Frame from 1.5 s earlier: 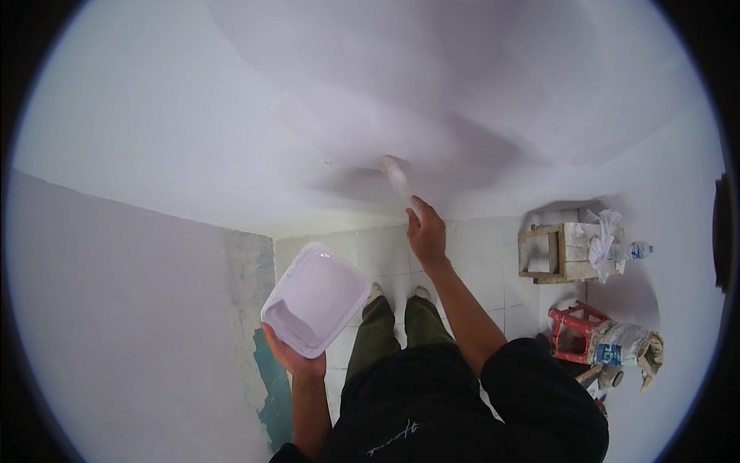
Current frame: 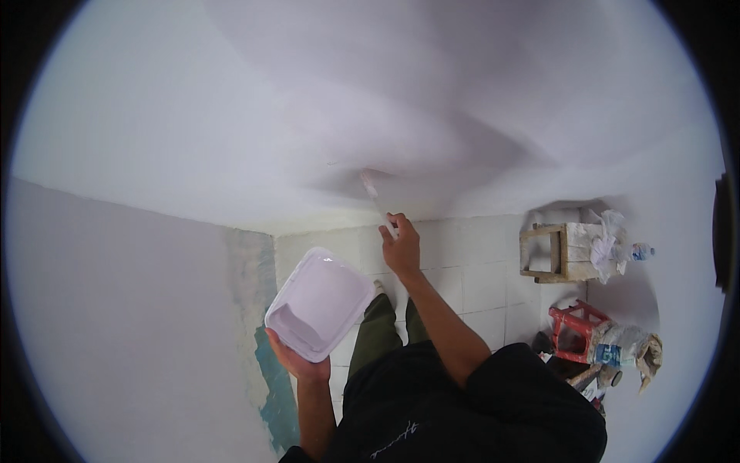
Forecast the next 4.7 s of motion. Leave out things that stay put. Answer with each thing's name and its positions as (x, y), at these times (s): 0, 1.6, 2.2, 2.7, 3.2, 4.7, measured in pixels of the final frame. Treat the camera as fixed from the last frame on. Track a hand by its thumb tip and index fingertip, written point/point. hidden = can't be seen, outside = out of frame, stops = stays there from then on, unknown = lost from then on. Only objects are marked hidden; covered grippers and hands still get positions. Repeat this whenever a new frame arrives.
rectangular plastic paint tray: (320, 303) (317, 294) (319, 282) (324, 284) hidden (327, 285)
wide white paintbrush: (375, 196) (406, 182) (453, 175) (390, 176) (470, 170) (413, 165)
left hand: (265, 331)/(282, 301) (257, 311)/(280, 283) (259, 303)/(279, 275) (263, 304)/(285, 276) unknown
right hand: (381, 228)/(389, 219) (401, 205)/(413, 198) (459, 196)/(468, 187) (384, 199)/(394, 190) (473, 188)/(482, 179) (404, 189)/(416, 181)

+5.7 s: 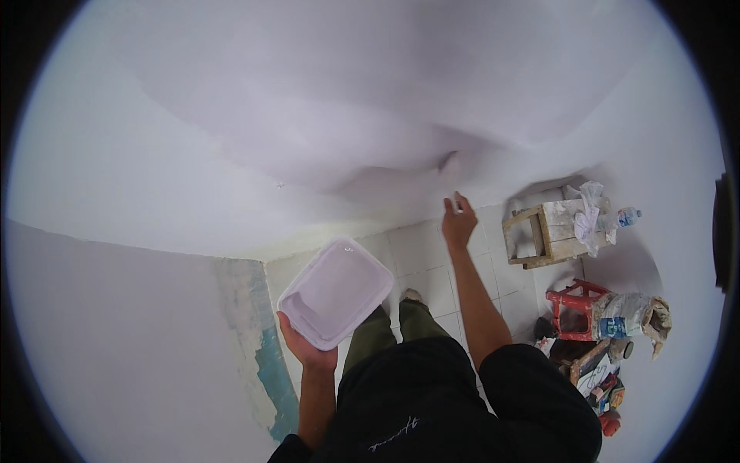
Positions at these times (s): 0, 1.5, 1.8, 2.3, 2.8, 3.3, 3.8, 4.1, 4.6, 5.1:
rectangular plastic paint tray: (335, 294) (326, 291) (316, 303) (335, 305) (349, 317) (362, 315) (360, 311) (349, 303) (343, 299) (341, 303)
wide white paintbrush: (452, 178) (342, 188) (407, 182) (370, 263) (351, 327) (362, 323) (361, 331) (349, 333) (329, 322) (326, 327)
left hand: (278, 313)/(298, 287) (265, 316)/(285, 287) (260, 329)/(278, 299) (276, 312)/(303, 291) (292, 316)/(320, 298) (304, 309)/(331, 293) (303, 313)/(329, 297) (290, 323)/(314, 298) (286, 320)/(311, 294) (284, 318)/(312, 293)
right hand: (445, 201)/(455, 194) (350, 213)/(356, 200) (408, 208)/(417, 195) (421, 290)/(406, 270) (413, 338)/(377, 336) (422, 337)/(388, 332) (411, 351)/(389, 342) (413, 370)/(378, 345) (401, 351)/(357, 338) (386, 350)/(352, 340)

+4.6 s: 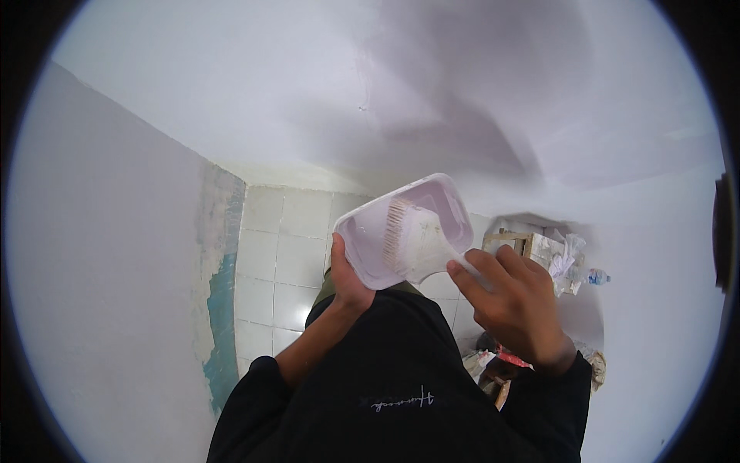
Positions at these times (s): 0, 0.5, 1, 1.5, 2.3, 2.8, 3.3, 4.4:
rectangular plastic paint tray: (402, 230) (404, 232) (393, 226) (393, 222) (391, 217) (392, 219) (393, 221) (338, 199)
wide white paintbrush: (425, 244) (413, 248) (421, 243) (427, 231) (418, 236) (419, 233) (421, 241) (425, 175)
left hand: (332, 233)/(365, 214) (335, 230)/(370, 214) (326, 228)/(356, 211) (325, 226)/(352, 206) (323, 220)/(351, 201) unknown
right hand: (487, 288)/(460, 265) (469, 285)/(445, 267) (481, 286)/(459, 270) (480, 274)/(465, 255) (455, 277)/(452, 258) (451, 278)/(453, 260) (448, 281)/(456, 261) (434, 215)/(425, 217)

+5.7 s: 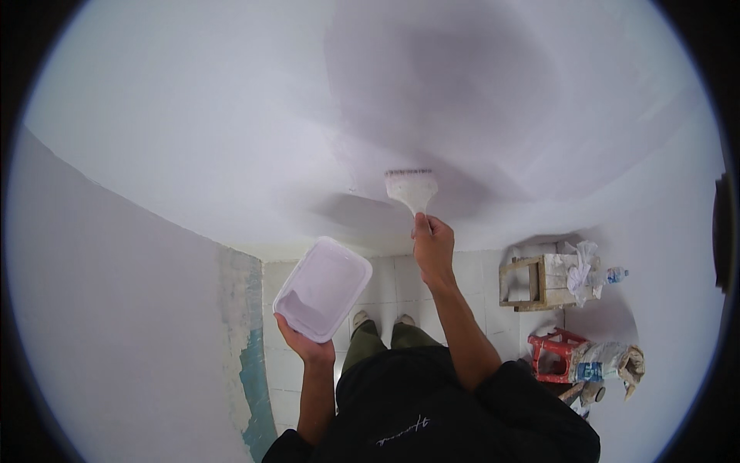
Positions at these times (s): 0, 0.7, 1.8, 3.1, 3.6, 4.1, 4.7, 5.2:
rectangular plastic paint tray: (323, 289) (321, 289) (330, 287) (347, 287) (336, 286) (329, 282) (305, 285) (302, 285)
wide white paintbrush: (414, 194) (417, 220) (408, 212) (435, 215) (404, 208) (466, 183) (375, 185) (439, 177)
left hand: (274, 315)/(288, 290) (272, 315)/(287, 290) (279, 314)/(294, 288) (295, 308)/(311, 282) (285, 314)/(299, 287) (279, 311)/(293, 282) (261, 321)/(270, 291) (255, 324)/(264, 292)
right hand: (417, 216)/(413, 233) (418, 237)/(419, 243) (414, 238)/(420, 231) (439, 237)/(445, 230) (403, 233)/(407, 227) (474, 214)/(480, 203) (384, 220)/(389, 201) (427, 213)/(447, 191)

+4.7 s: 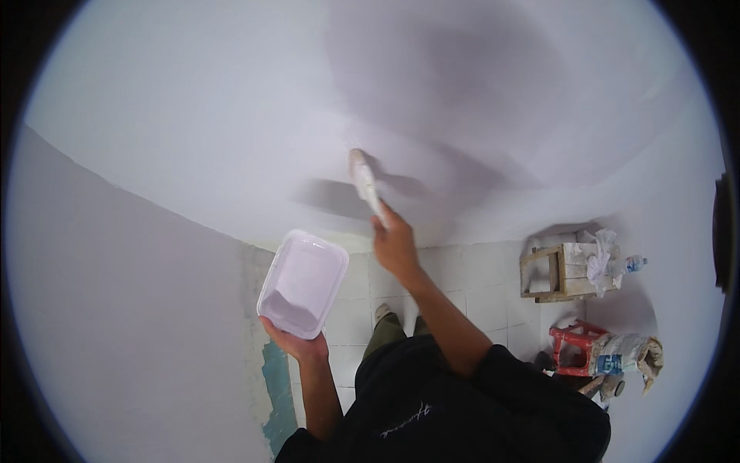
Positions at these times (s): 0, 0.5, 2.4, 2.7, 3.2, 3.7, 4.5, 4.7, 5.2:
rectangular plastic paint tray: (303, 284) (299, 283) hidden (286, 264) (300, 270) (307, 272) (317, 274) (316, 275) (324, 274)
wide white paintbrush: (367, 184) (426, 172) (396, 142) (412, 152) (428, 186) (402, 208) (433, 207) (393, 206) (464, 213)
right hand: (378, 218)/(383, 199) (416, 209)/(437, 185) (411, 184)/(406, 154) (422, 195)/(423, 168) (437, 219)/(435, 197) (414, 227)/(420, 216) (421, 228)/(431, 222) (388, 231)/(396, 224) (463, 230)/(468, 223)

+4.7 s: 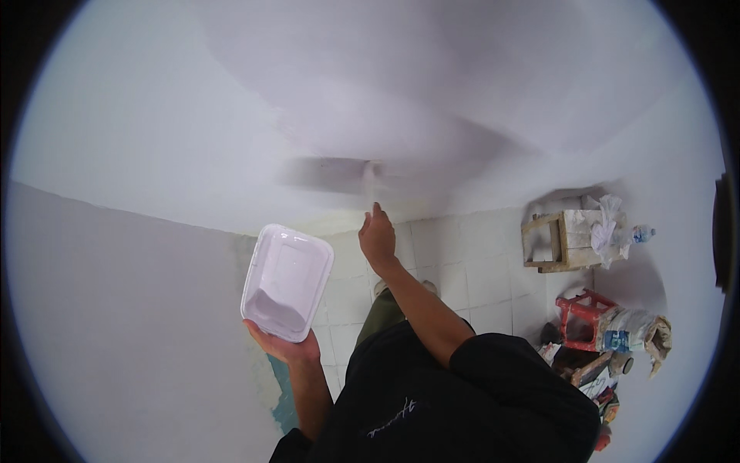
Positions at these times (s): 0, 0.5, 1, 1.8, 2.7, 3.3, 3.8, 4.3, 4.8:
rectangular plastic paint tray: (287, 282) (294, 281) (303, 275) (297, 271) (291, 278) (304, 261) (307, 262) (325, 251) (312, 261)
wide white paintbrush: (370, 188) (451, 187) (364, 184) (361, 172) (386, 165) (475, 154) (416, 143) (431, 140) (443, 151)
left hand: (244, 321)/(253, 290) (247, 322)/(257, 289) (250, 315)/(262, 283) (248, 309)/(259, 279) (243, 318)/(254, 286) (245, 302)/(260, 266) (252, 305)/(265, 270) (261, 291)/(278, 257) (253, 302)/(268, 267)
right hand: (367, 216)/(375, 207) (451, 206)/(457, 197) (371, 215)/(377, 203) (366, 198)/(370, 187) (382, 197)/(389, 185) (469, 187)/(478, 172) (422, 173)/(426, 157) (419, 176)/(436, 152) (460, 181)/(460, 163)

